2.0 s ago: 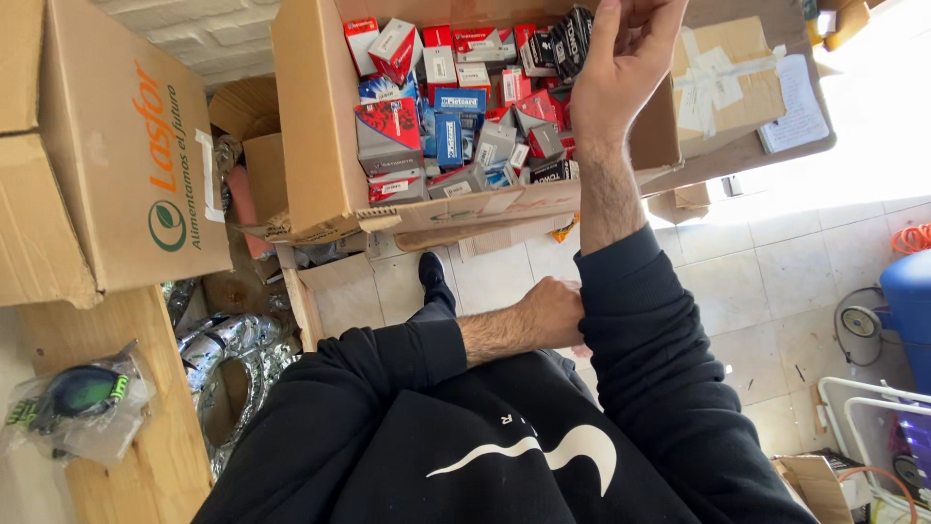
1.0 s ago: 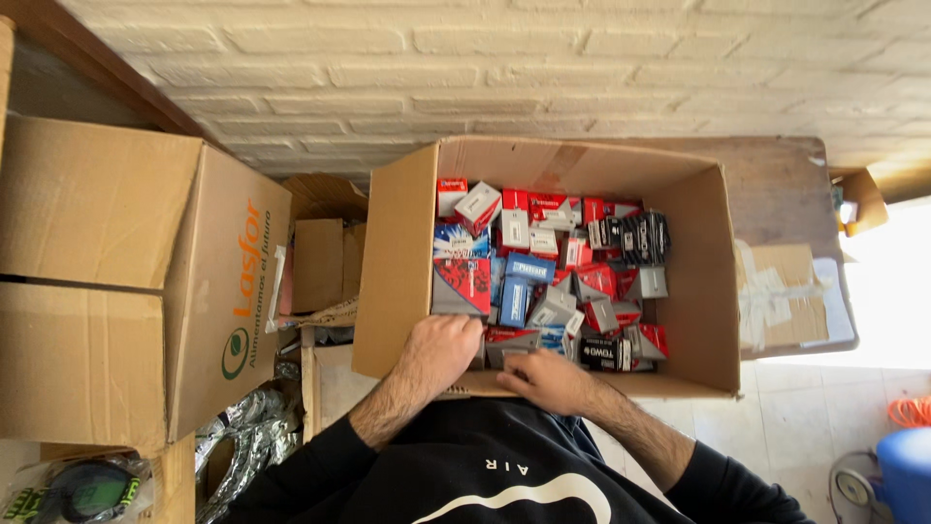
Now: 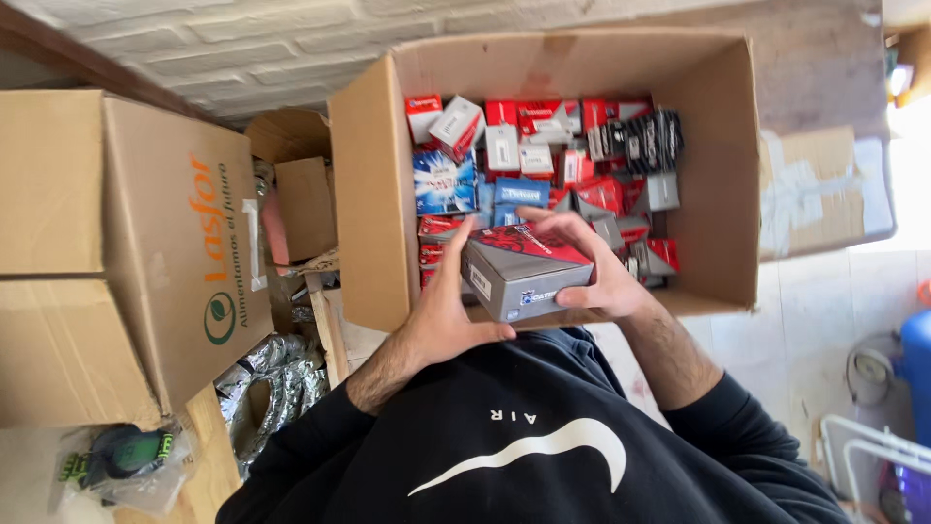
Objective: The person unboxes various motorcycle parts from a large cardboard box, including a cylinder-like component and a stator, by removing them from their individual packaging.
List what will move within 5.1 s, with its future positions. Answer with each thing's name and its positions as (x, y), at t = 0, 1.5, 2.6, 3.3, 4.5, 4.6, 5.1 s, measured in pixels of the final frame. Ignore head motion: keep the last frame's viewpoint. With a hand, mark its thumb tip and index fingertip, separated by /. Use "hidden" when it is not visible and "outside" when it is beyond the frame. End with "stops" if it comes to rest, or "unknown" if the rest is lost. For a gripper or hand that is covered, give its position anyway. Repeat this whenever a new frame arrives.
red and grey parts box: (527, 271) (903, 389) (921, 188) outside outside stops
round stator with wires: hidden hidden hidden (876, 187) (848, 194) (854, 190) (905, 176)
translucent plastic bag: hidden hidden hidden (876, 187) (850, 192) (856, 188) (900, 172)
left hand: (515, 320)/(466, 222) (796, 382)/(798, 358) (866, 251)/(841, 167) (834, 202)/(855, 171) (848, 229)/(812, 170) (847, 226)/(814, 171) (892, 198)/(868, 164)
right hand: (545, 306)/(530, 235) (881, 431)/outside (845, 232)/(858, 162) (895, 178)/(898, 155) (882, 166)/(879, 169) (901, 155)/(891, 165) (922, 198)/(878, 146)

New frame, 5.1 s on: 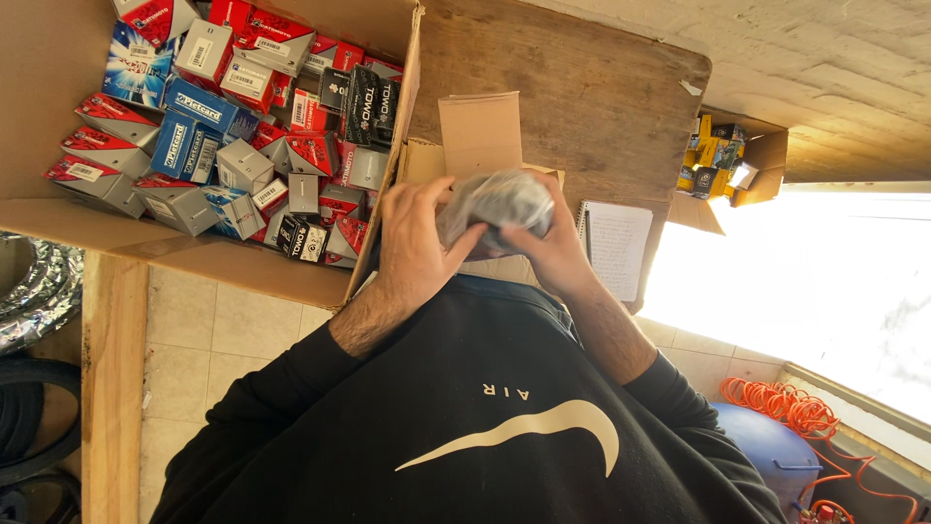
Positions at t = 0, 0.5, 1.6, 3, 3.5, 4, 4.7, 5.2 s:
round stator with wires: (498, 214) (524, 230) (498, 241) (461, 267) (490, 279) (491, 299) (535, 288) (532, 332)
translucent plastic bag: (495, 208) (514, 223) (567, 236) (486, 196) stops
left hand: (487, 235)/(457, 185) (460, 222)/(468, 214) (458, 241)/(474, 209) (486, 258)/(499, 209) (478, 280)/(485, 242) (468, 284)/(476, 245) (439, 265)/(458, 261) (485, 311)/(485, 303)
right hand: (503, 243)/(514, 181) (576, 203)/(539, 204) (671, 209)/(631, 215) (497, 269)/(499, 233) (515, 268)/(515, 237) (502, 278)/(495, 243) (569, 262)/(546, 231) (535, 318)/(503, 311)

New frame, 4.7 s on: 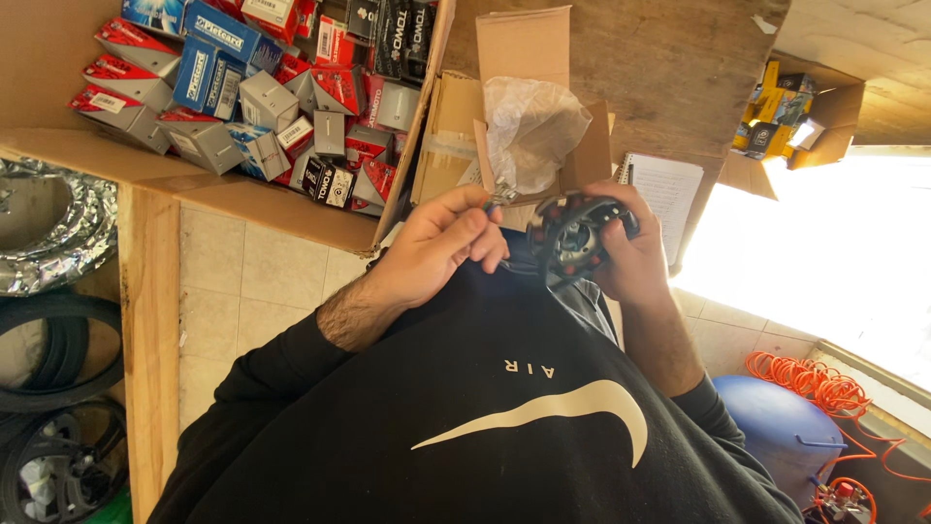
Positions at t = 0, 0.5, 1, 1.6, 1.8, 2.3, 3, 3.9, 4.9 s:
round stator with wires: (577, 239) (570, 287) (565, 289) (561, 286) stops
left hand: (474, 210)/(494, 207) (519, 264)/(519, 255) (544, 254)/(528, 248) (533, 244)/(539, 232) (511, 232)/(515, 235) (531, 237)/(541, 216) (513, 240)/(507, 243) (515, 243)/(543, 243) (526, 256)/(527, 240)
right hand: (618, 212)/(592, 178) (574, 273)/(538, 263) (537, 276)/(524, 267) (525, 259)/(536, 266) (528, 256)/(529, 253) (521, 259)/(522, 254) (518, 262)/(518, 262) (512, 265)/(516, 263) (527, 256)/(529, 256)

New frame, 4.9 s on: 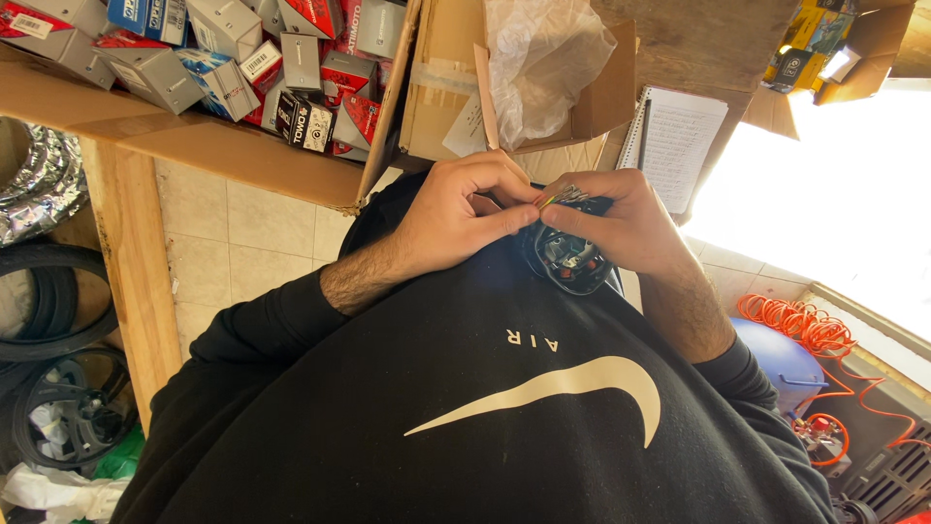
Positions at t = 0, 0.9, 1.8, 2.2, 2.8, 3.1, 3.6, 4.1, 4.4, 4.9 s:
round stator with wires: (569, 249) (566, 200) (555, 191) (554, 211) (542, 216) (543, 215) (552, 210) (547, 206) (547, 204) (570, 171)
left hand: (538, 215)/(539, 196) (547, 202)/(556, 164) (508, 182)/(515, 183) (508, 245)/(529, 206) (449, 142)/(492, 186) (440, 126)/(481, 165) (546, 250)/(554, 206) (553, 227)/(539, 212) (540, 213)/(545, 210) (550, 245)/(553, 153)
right hand: (538, 214)/(540, 214) (573, 197)/(599, 141) (566, 178)/(576, 149) (563, 194)/(565, 169) (551, 203)/(556, 181) (553, 200)/(561, 184) (565, 193)/(559, 175) (568, 187)/(563, 169) (565, 190)/(559, 170) (588, 199)/(612, 153)

